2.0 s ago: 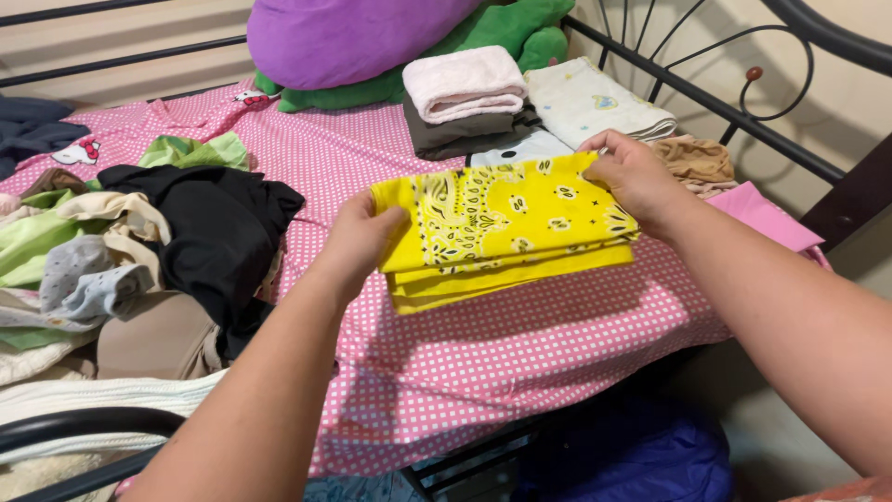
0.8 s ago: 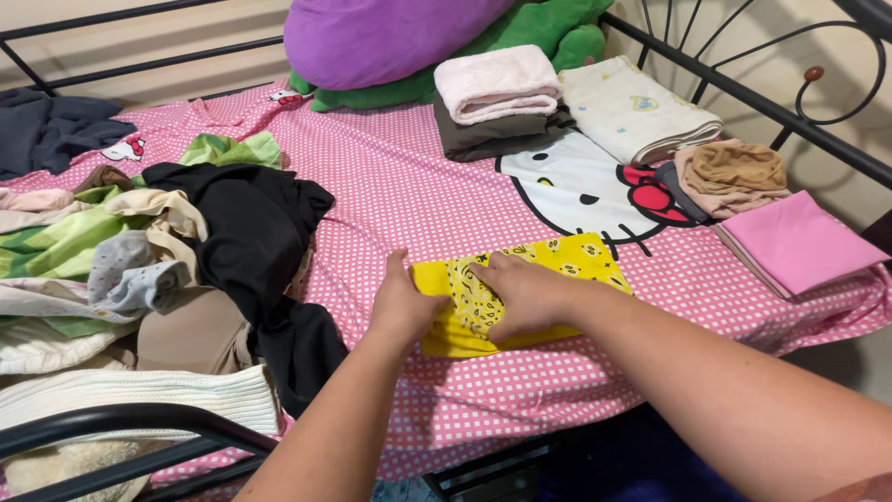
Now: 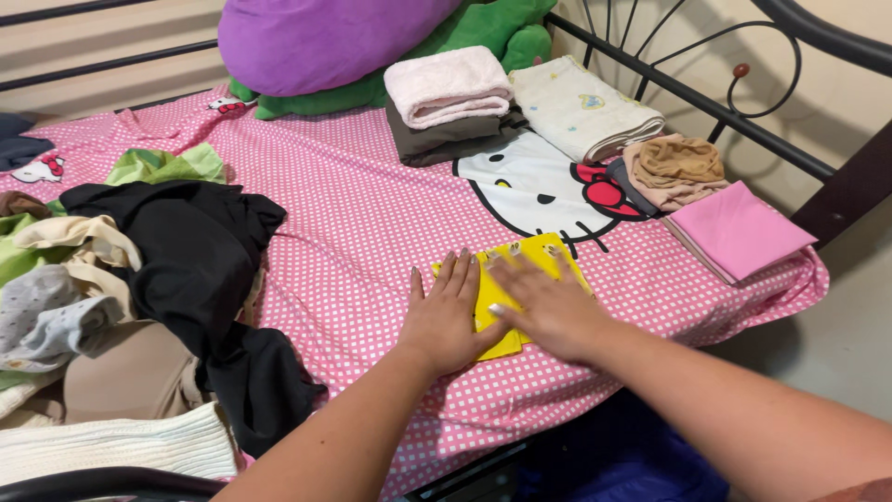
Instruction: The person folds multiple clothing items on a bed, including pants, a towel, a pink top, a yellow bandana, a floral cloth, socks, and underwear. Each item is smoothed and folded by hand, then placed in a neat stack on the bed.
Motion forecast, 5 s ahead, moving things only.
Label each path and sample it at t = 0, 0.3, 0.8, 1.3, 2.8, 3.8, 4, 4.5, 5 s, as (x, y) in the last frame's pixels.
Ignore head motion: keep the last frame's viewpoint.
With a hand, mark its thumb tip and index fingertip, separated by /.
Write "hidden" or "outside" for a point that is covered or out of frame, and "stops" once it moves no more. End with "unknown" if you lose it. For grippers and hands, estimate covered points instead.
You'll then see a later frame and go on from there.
yellow bandana: (509, 290) (511, 288) (553, 268) (566, 262) hidden hidden hidden hidden (790, 254)
white floral cloth: outside outside outside outside outside outside outside (251, 273) (450, 247)
gray dotted sock: (53, 315) (53, 315) (53, 315) (53, 315) (53, 315) (258, 242) (190, 253) (5, 285) (5, 285)
left hand: (507, 323)/(470, 260) (469, 294)/(425, 244) (544, 270)/(530, 244) (575, 310)/(550, 234) (327, 279)/(324, 273) outside outside (221, 115)/(224, 148) (442, 191)/(459, 178)
right hand: (500, 314)/(495, 265) (543, 261)/(540, 230) (562, 238)/(545, 250) (561, 263)/(577, 257) (348, 282)/(334, 260) (240, 225)/(232, 215) (123, 266)/(102, 245) (303, 126)/(297, 142) (502, 171)/(491, 166)

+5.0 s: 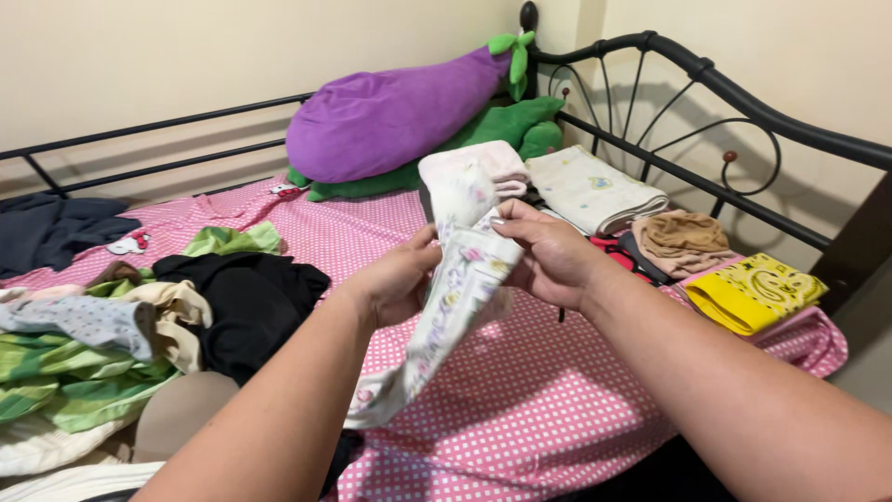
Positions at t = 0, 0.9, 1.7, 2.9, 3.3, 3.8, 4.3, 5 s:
white floral cloth: (453, 286) (461, 359) (491, 292) (487, 271) (458, 253) (464, 211) (520, 385) (511, 328)
left hand: (448, 241)/(464, 230) (338, 350)/(326, 352) (419, 202)/(426, 217) (464, 204)/(480, 167) (336, 174)/(337, 183) (302, 213)/(327, 227) (352, 392)/(370, 416) (381, 329)/(375, 336)
right hand: (498, 223)/(489, 220) (537, 303)/(534, 297) (542, 234)/(551, 220) (507, 220)/(503, 201) (582, 210)/(573, 208) (656, 175)/(637, 170) (686, 317)/(673, 324) (593, 256)/(596, 256)

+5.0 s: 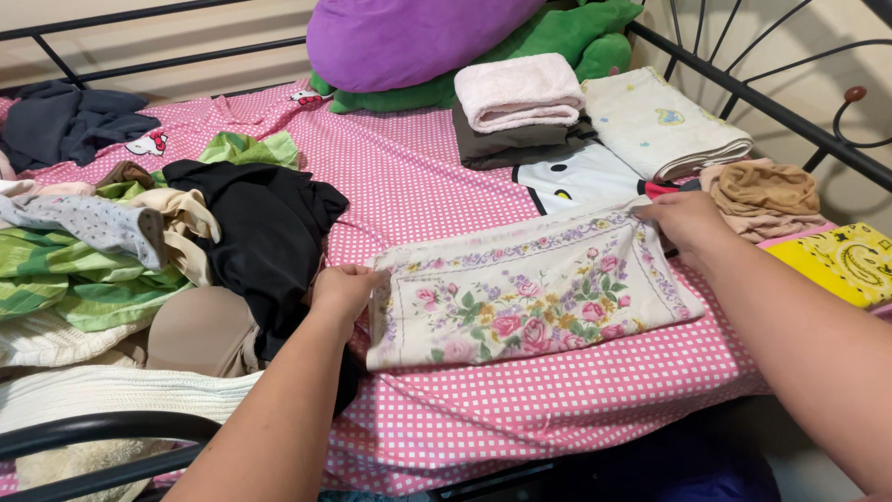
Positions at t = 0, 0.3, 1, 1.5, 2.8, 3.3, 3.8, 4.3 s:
white floral cloth: (527, 290) (524, 290) (519, 286) (525, 282) (508, 321) (510, 324) (499, 329) (516, 330)
left hand: (386, 275)/(380, 281) (387, 263)/(377, 274) (390, 318)/(362, 285) (499, 290)/(485, 250) (377, 338)/(370, 326) (372, 350)/(368, 303) (430, 337)/(408, 297) (387, 335)/(371, 333)
right hand: (631, 216)/(633, 216) (623, 215)/(627, 217) (649, 283)/(672, 301) (492, 279)/(481, 243) (652, 277)/(649, 270) (643, 289)/(639, 251) (586, 319)/(592, 271) (522, 347)/(513, 297)

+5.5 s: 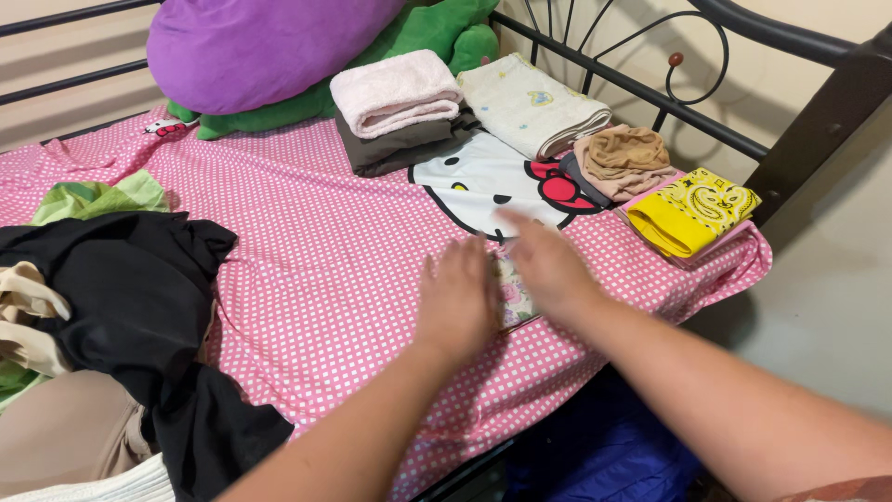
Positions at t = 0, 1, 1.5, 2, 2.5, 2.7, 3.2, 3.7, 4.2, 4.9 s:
white floral cloth: (510, 289) (549, 286) (546, 264) (682, 181) (692, 198) (706, 213) stops
gray dotted sock: outside outside outside outside outside outside outside outside (11, 385) (101, 411)
left hand: (492, 284)/(474, 244) (533, 267)/(531, 259) (561, 301)/(534, 246) (608, 233)/(577, 177) (595, 269)/(568, 206) (543, 284)/(526, 210) outside outside outside outside
right hand: (509, 249)/(504, 218) (552, 238)/(544, 247) (554, 262)/(568, 250) (709, 184)/(697, 166) (668, 223)/(660, 191) (630, 187)/(655, 149) (124, 435)/(107, 417) outside/(2, 317) (217, 278)/(215, 275) (288, 263)/(279, 279)

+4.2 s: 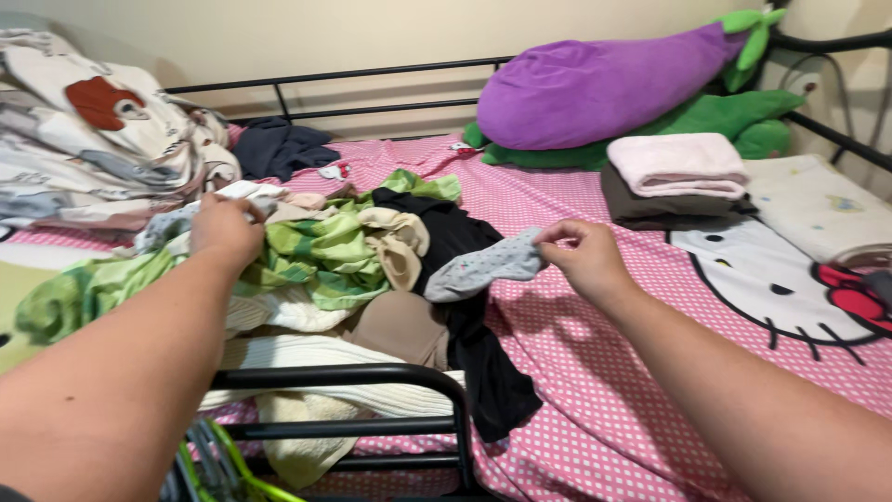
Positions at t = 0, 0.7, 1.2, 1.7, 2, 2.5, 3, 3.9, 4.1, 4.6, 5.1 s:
gray dotted sock: (485, 266) (730, 275) stops
gray dotted sock: (181, 223) (433, 185) (631, 309) (632, 304) (698, 291) (660, 278) (616, 290) (635, 296) (637, 287) (642, 287) (636, 279)
left hand: (256, 227)/(257, 218) (415, 148)/(397, 149) (558, 242)/(552, 219) (592, 264)/(587, 259) (623, 323)/(649, 356) (578, 279)/(558, 259) (558, 307)/(530, 296) (564, 302)/(544, 290) (549, 289)/(541, 283) (552, 279)/(531, 272) (534, 271)/(536, 275)
right hand: (541, 248)/(537, 245) (617, 251)/(593, 263) (663, 343)/(629, 329) (623, 302)/(623, 299) (703, 274)/(689, 243) (709, 268)/(693, 250) (642, 308)/(632, 302) (665, 304)/(669, 303) (682, 297)/(690, 295) (683, 315)/(639, 253) (659, 291)/(635, 249)

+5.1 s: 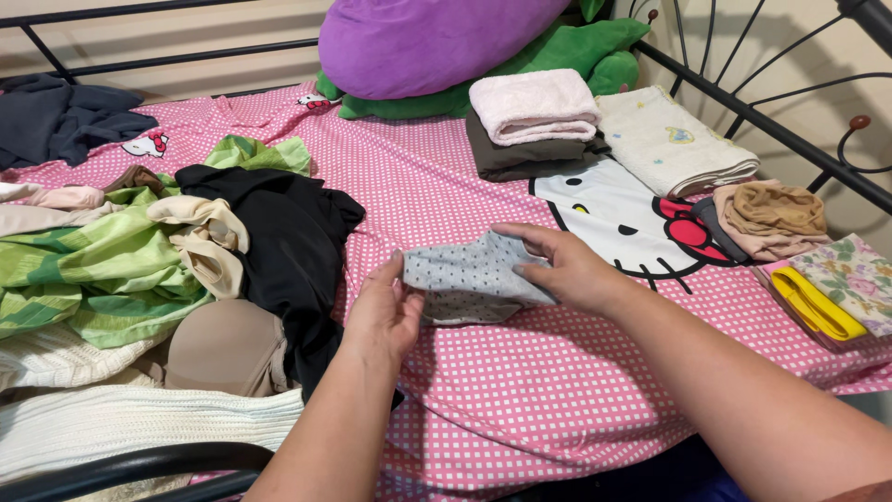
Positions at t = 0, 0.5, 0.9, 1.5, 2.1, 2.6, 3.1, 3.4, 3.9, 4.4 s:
gray dotted sock: (467, 308) (467, 308) (472, 302) (518, 268) (470, 306) (477, 327) (479, 325) (486, 293) (577, 262) (688, 217)
gray dotted sock: (474, 269) (476, 282) (468, 287) (500, 277) (467, 298) (470, 309) (467, 312) (465, 286) (513, 270) (599, 252)
left hand: (396, 259)/(401, 262) (454, 285)/(441, 275) (426, 302)/(390, 285) (486, 277)/(480, 252) (468, 288)/(445, 299) (458, 298)/(459, 309) (462, 321)/(459, 309) (433, 284)/(453, 274) (493, 249)/(521, 257) (584, 223)/(616, 227)
right hand: (513, 271)/(488, 228) (503, 285)/(481, 232) (507, 274)/(503, 252) (508, 269)/(510, 272) (482, 283)/(480, 285) (479, 316)/(480, 313) (481, 319)/(484, 321) (499, 285)/(474, 276) (531, 234)/(524, 222) (633, 211)/(611, 208)

